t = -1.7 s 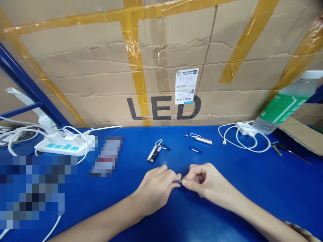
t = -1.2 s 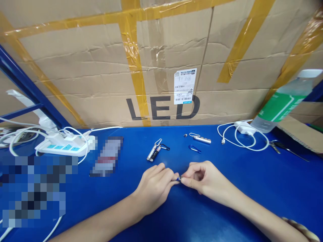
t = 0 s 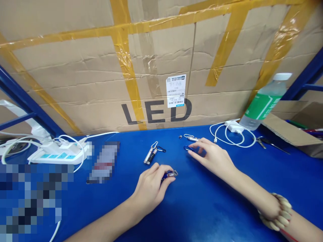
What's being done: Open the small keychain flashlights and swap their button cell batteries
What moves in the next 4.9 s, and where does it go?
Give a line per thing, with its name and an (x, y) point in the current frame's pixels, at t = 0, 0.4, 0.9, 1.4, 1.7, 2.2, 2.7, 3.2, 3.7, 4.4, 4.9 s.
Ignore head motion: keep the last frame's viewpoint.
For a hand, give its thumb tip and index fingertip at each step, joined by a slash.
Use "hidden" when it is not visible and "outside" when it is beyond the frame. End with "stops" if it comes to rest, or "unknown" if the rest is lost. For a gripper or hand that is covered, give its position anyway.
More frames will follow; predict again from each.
blue keychain flashlight body: (168, 175) (163, 171) (162, 172) (164, 175) (165, 176) (164, 177) (165, 179) (166, 182) (169, 181) (169, 178) (162, 168)
blue carabiner clip: (189, 149) (184, 157) (174, 173) (174, 175) (174, 178) (175, 175) (175, 177) (175, 176) (177, 172) (174, 172) (174, 165)
small metal flashlight end cap: (175, 173) (168, 169) (164, 168) (165, 173) (166, 174) (165, 176) (166, 178) (167, 180) (173, 179) (171, 175) (165, 166)
left hand: (172, 174)/(173, 172) (168, 174)/(168, 170) (170, 171)/(164, 177) (167, 173)/(166, 181) (169, 175)/(166, 183) (169, 175)/(166, 182) (170, 176)/(168, 184) (171, 178)/(168, 187) (173, 182)/(175, 183) (173, 179)/(173, 185) (168, 168)/(167, 169)
right hand: (191, 151)/(189, 149) (187, 160)/(184, 160) (179, 176)/(175, 178) (177, 178)/(169, 171) (174, 181)/(172, 177) (176, 177)/(173, 176) (176, 177)/(174, 177) (177, 176)/(175, 178) (180, 174)/(176, 172) (177, 177)/(172, 170) (178, 172)/(172, 166)

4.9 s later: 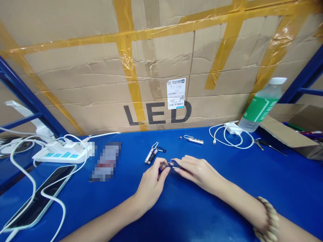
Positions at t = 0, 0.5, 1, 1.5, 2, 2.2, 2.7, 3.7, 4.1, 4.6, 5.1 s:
blue keychain flashlight body: (162, 167) (159, 170) (160, 170) (164, 174) (163, 173) (163, 173) (164, 174) (162, 175) (164, 176) stops
blue carabiner clip: (174, 164) (172, 167) (171, 169) (172, 170) (172, 168) (172, 170) (173, 171) (172, 166) (174, 161) (179, 160) (179, 158)
small metal flashlight end cap: (165, 165) (166, 167) (167, 170) hidden hidden hidden hidden (170, 172) (172, 177) stops
left hand: (168, 167)/(167, 168) (167, 167)/(163, 172) (166, 168)/(165, 171) (170, 174)/(167, 175) (167, 172)/(167, 175) (168, 172)/(167, 176) (169, 172)/(168, 176) (171, 174)/(166, 176) (173, 178)/(168, 179) (172, 177)/(167, 177) (173, 177)/(167, 176)
right hand: (177, 171)/(172, 165) (176, 172)/(169, 164) (176, 173)/(168, 166) (176, 174)/(169, 167) (177, 171)/(169, 162) (177, 173)/(169, 164) (175, 173)/(172, 170) (177, 171)/(171, 164) (177, 164)/(174, 159) (184, 161)/(179, 159) (177, 173)/(169, 174)

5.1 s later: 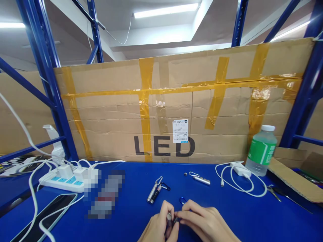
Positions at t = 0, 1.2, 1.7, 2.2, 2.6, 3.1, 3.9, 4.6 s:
blue keychain flashlight body: (169, 220) (175, 219) (181, 237) (180, 231) (179, 225) (181, 226) outside (182, 229)
small metal flashlight end cap: (176, 219) (185, 206) (188, 229) (187, 225) (184, 227) (185, 228) outside (186, 233)
left hand: (179, 224)/(171, 221) (174, 218)/(181, 222) (183, 234)/outside (184, 226)/(184, 238) (180, 224)/(183, 231) (183, 227)/(186, 231) outside (184, 226)/(186, 228)
right hand: (183, 217)/(175, 218) (183, 199)/(182, 206) (182, 212)/(185, 227) (181, 208)/(186, 221) (179, 216)/(183, 222) (185, 220)/(185, 223) outside (181, 233)/outside

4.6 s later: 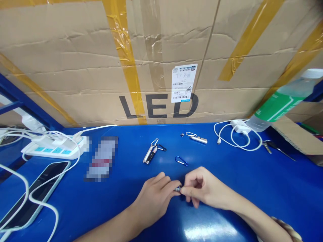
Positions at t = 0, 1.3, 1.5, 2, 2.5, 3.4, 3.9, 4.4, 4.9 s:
blue keychain flashlight body: (177, 190) (160, 170) (157, 168) (157, 169) (159, 178) (159, 174) (161, 180) (167, 183) (170, 185)
blue carabiner clip: (182, 161) (180, 161) (179, 166) (178, 176) (172, 177) stops
small metal flashlight end cap: (181, 190) (165, 169) (161, 167) (158, 169) (161, 177) (200, 152) stops
silver button cell battery: hidden hidden hidden hidden hidden (172, 163) (175, 166) (178, 170) (173, 182)
left hand: (180, 190)/(181, 187) (164, 170)/(168, 168) (162, 166)/(162, 170) (166, 169)/(162, 171) (167, 176)/(164, 178) (166, 173)/(163, 175) (167, 173)/(164, 182) (172, 181)/(172, 186) (177, 185)/(180, 186)
right hand: (177, 196)/(187, 199) (185, 165)/(181, 162) (185, 169)/(182, 171) (183, 178)/(180, 180) (182, 181)/(175, 178) (181, 173)/(175, 160) (182, 170)/(177, 170) (183, 172)/(177, 171) (181, 186)/(173, 184)

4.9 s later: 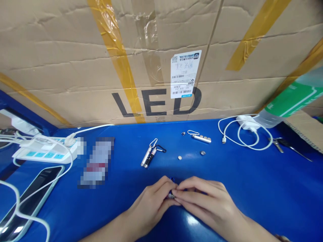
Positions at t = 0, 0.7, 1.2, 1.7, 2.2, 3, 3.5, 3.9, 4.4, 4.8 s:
blue keychain flashlight body: (170, 196) (169, 190) (168, 189) (172, 193) (172, 196) (172, 196) (172, 196) (172, 196) (171, 193) (172, 191)
small metal flashlight end cap: (203, 153) (203, 153) (203, 153) (203, 153) (203, 153) (203, 153) (197, 157) (192, 163) (178, 182) (178, 191)
silver button cell battery: (180, 158) (180, 158) (183, 169) (178, 189) (177, 196) hidden hidden hidden hidden hidden
left hand: (178, 196)/(181, 196) (171, 192)/(176, 193) (170, 191)/(175, 192) (177, 196)/(179, 194) (180, 201)/(180, 199) (177, 199)/(179, 198) (176, 199)/(179, 199) (176, 201)/(179, 199) (174, 196)/(178, 194) (175, 195)/(179, 192)
right hand: (182, 200)/(173, 197) (186, 170)/(179, 155) (187, 168)/(182, 168) (180, 193)/(179, 192) (179, 200)/(181, 204) (203, 153)/(198, 148) (199, 155)/(196, 155) (190, 164)/(193, 163) (180, 183)/(177, 182) (180, 187)/(177, 190)

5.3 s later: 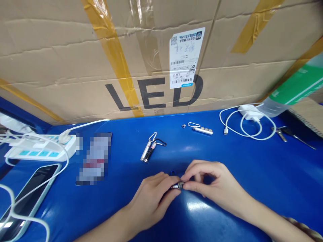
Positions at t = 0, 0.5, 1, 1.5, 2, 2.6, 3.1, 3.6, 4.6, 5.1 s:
small metal flashlight end cap: (180, 185) (181, 188) (182, 191) (183, 195) (183, 195) (183, 199) (181, 189) (181, 189) (179, 191) (181, 196)
left hand: (177, 190)/(182, 186) (179, 191)/(183, 189) (180, 192)/(182, 188) (180, 193)/(183, 190) (178, 190)/(181, 192) (179, 189)/(182, 192) (179, 188)/(182, 187) (179, 191)/(184, 185) (176, 186)/(181, 186) (177, 190)/(177, 194)
right hand: (182, 184)/(181, 184) (180, 187)/(181, 184) (180, 193)/(182, 185) (180, 196)/(187, 193) (179, 190)/(178, 185) (180, 194)/(184, 194) (176, 188)/(183, 188) (178, 189)/(187, 193) (181, 185)/(181, 186) (178, 193)/(186, 193)

